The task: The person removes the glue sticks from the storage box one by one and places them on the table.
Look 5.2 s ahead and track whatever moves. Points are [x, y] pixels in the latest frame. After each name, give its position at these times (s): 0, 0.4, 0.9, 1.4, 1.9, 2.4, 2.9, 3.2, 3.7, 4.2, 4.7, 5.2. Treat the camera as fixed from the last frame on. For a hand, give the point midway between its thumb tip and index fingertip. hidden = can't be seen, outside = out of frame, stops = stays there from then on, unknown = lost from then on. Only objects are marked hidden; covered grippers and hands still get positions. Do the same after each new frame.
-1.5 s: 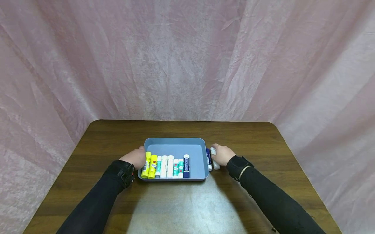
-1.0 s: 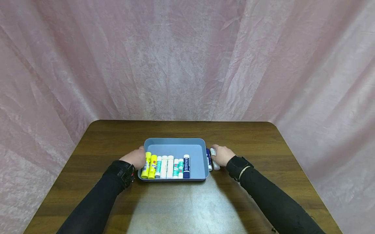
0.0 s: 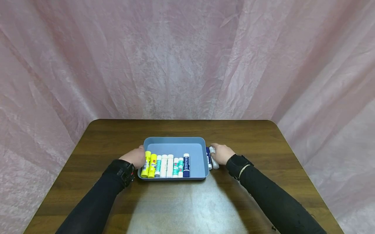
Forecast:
right hand: [210, 149] [209, 149] [209, 149] [209, 149] [210, 147] [205, 141] [195, 144] [191, 147] [187, 153] [185, 157] [183, 158] [183, 159]

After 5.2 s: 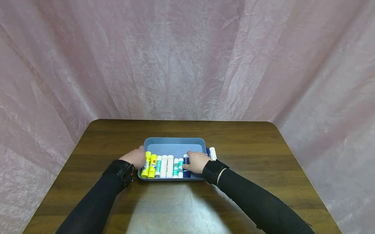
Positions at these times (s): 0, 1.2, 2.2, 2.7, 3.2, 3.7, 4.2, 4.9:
navy blue glue stick: [186, 166] [190, 166] [191, 164] [194, 161] [196, 160] [199, 157] [201, 156] [209, 155]
right hand: [183, 160] [185, 160] [186, 157] [188, 156] [190, 154] [193, 151] [197, 149] [204, 147]

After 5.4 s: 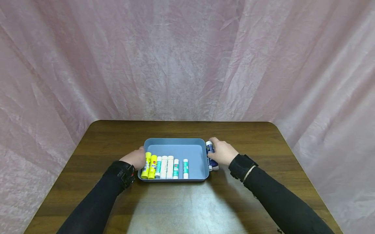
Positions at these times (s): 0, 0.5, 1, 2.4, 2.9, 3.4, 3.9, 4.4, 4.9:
navy blue glue stick: [212, 154] [215, 153] [216, 154] [221, 153] [221, 154] [221, 154] stops
right hand: [207, 147] [210, 146] [213, 146] [217, 147] [218, 148] stops

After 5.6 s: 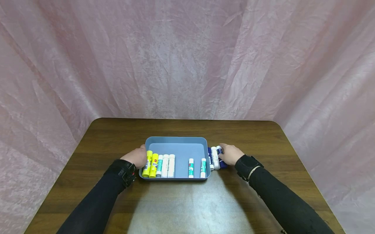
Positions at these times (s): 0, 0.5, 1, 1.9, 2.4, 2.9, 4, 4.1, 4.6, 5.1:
right hand: [218, 149] [218, 149] [219, 146] [198, 153] [196, 159] [196, 161] [195, 163] [195, 163] [194, 164] [194, 161]

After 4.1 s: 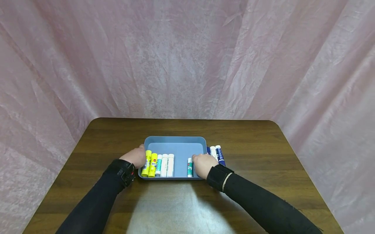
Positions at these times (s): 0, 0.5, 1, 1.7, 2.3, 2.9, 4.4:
small green and white glue stick: hidden [196, 165] [198, 163] [200, 161] [202, 158] [205, 156] [213, 151]
right hand: [193, 162] [193, 164] [193, 160] [194, 156] [196, 153] [199, 151] [208, 146]

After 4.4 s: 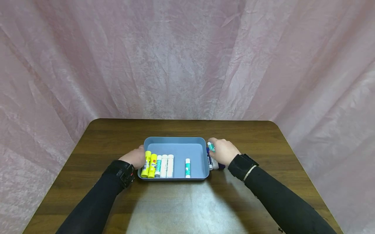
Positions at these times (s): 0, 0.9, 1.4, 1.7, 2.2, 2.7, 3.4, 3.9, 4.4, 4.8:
small green and white glue stick: [213, 151] [220, 150] [223, 151] [224, 151] [226, 152] [227, 155] [227, 156] stops
right hand: [207, 146] [215, 146] [218, 146] [219, 146] [221, 148] stops

